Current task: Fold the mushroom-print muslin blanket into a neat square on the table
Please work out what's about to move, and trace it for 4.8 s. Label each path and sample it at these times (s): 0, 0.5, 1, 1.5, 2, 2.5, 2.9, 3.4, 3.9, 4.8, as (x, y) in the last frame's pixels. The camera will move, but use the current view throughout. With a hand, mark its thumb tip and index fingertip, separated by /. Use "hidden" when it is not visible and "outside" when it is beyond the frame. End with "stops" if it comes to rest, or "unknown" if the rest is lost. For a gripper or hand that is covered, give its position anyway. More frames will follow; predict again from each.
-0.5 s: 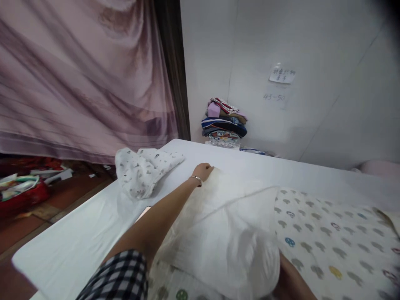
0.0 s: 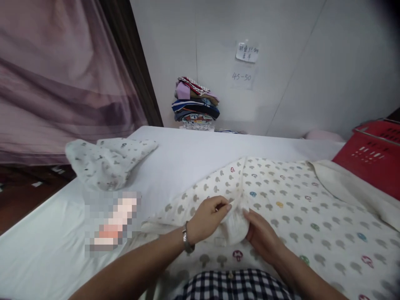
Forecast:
mushroom-print muslin blanket: (281, 221) (285, 227) (286, 225) (286, 227) (286, 224) (280, 222) (276, 219) (270, 218) (268, 219) (284, 223)
left hand: (230, 206)/(231, 213) (237, 235)/(242, 229) (235, 239)/(240, 233) (237, 242)/(236, 231) (208, 213)/(212, 208) (192, 200)/(193, 197) (187, 201)/(189, 197) (171, 182)/(170, 180) (167, 175)/(173, 174) (233, 181)/(227, 184)
right hand: (244, 210)/(233, 205) (236, 218)/(229, 211) (244, 213)/(235, 199) (244, 213)/(234, 197) (240, 216)/(232, 203) (240, 191)/(234, 187) (243, 177)/(237, 177) (242, 172)/(238, 168) (243, 175)/(238, 176) (244, 182)/(238, 177)

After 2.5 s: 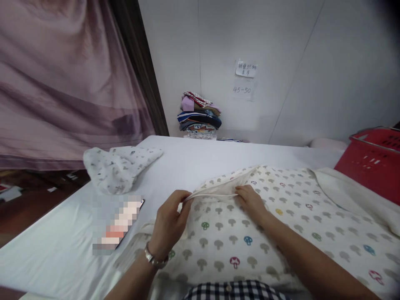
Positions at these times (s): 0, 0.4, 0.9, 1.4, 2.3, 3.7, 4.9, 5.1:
mushroom-print muslin blanket: (275, 227) (270, 223) (265, 222) (263, 223) (280, 229) (270, 221) (273, 221) (274, 220)
left hand: (190, 201)/(191, 199) (185, 202)/(188, 198) (173, 184)/(172, 183) (169, 179)/(175, 178) (231, 186)/(225, 189) (224, 172)/(220, 177) (217, 169)/(216, 168) (213, 165)/(213, 166)
right hand: (239, 196)/(233, 192) (241, 183)/(236, 183) (240, 177)/(237, 174) (240, 180)/(236, 181) (241, 187)/(235, 182) (271, 181)/(268, 181) (283, 177)/(280, 176) (286, 178)/(283, 178)

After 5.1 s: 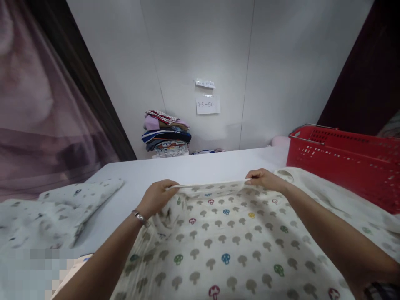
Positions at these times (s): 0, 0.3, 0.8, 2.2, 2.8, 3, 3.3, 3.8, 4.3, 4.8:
mushroom-print muslin blanket: (244, 232) (240, 236) (256, 249) (197, 104) (210, 180) (210, 183) (203, 183) (203, 184) (203, 183) (206, 181)
left hand: (177, 188)/(179, 189) (171, 185)/(177, 184) (222, 216)/(221, 215) unknown
right hand: (247, 184)/(247, 185) (236, 194)/(237, 195) (224, 215)/(221, 216) (310, 65)/(308, 68) (286, 200)/(277, 201) (268, 191)/(259, 191) (233, 192)/(225, 190) (236, 204)/(226, 190) (240, 192)/(236, 192) (239, 205)/(236, 204)

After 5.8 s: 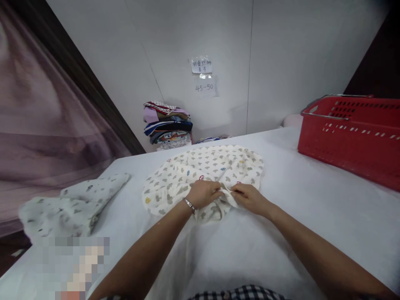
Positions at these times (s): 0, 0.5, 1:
left hand: (221, 193)/(218, 193) (222, 192)/(218, 193) (180, 179)/(179, 181)
right hand: (233, 193)/(232, 198) (230, 198)/(230, 200) (272, 167)/(270, 167)

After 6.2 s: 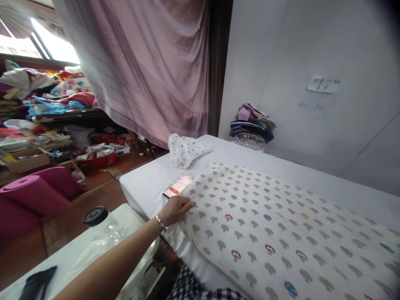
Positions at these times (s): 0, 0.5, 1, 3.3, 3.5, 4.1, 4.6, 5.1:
mushroom-print muslin blanket: (288, 225) (263, 218) (233, 200) (268, 217) (270, 216) (280, 215) (292, 219) (285, 218)
left hand: (195, 203)/(185, 212) (220, 231)/(209, 227) (200, 216)/(194, 222) unknown

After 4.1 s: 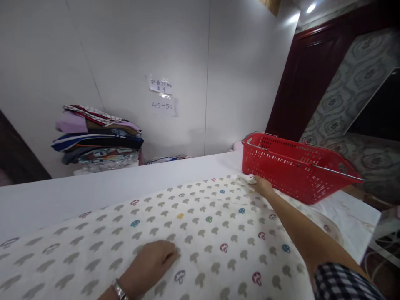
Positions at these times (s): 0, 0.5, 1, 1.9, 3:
mushroom-print muslin blanket: (175, 233) (169, 249) (163, 256) (165, 256) (168, 251)
left hand: (179, 252)/(167, 266) (226, 238)/(226, 243) (233, 244)/(236, 243) (239, 263)/(239, 258) (266, 235)/(259, 241)
right hand: (252, 185)/(253, 182) (256, 251)/(245, 235) (247, 246)/(237, 236) (252, 253)/(241, 250) (271, 198)/(269, 201)

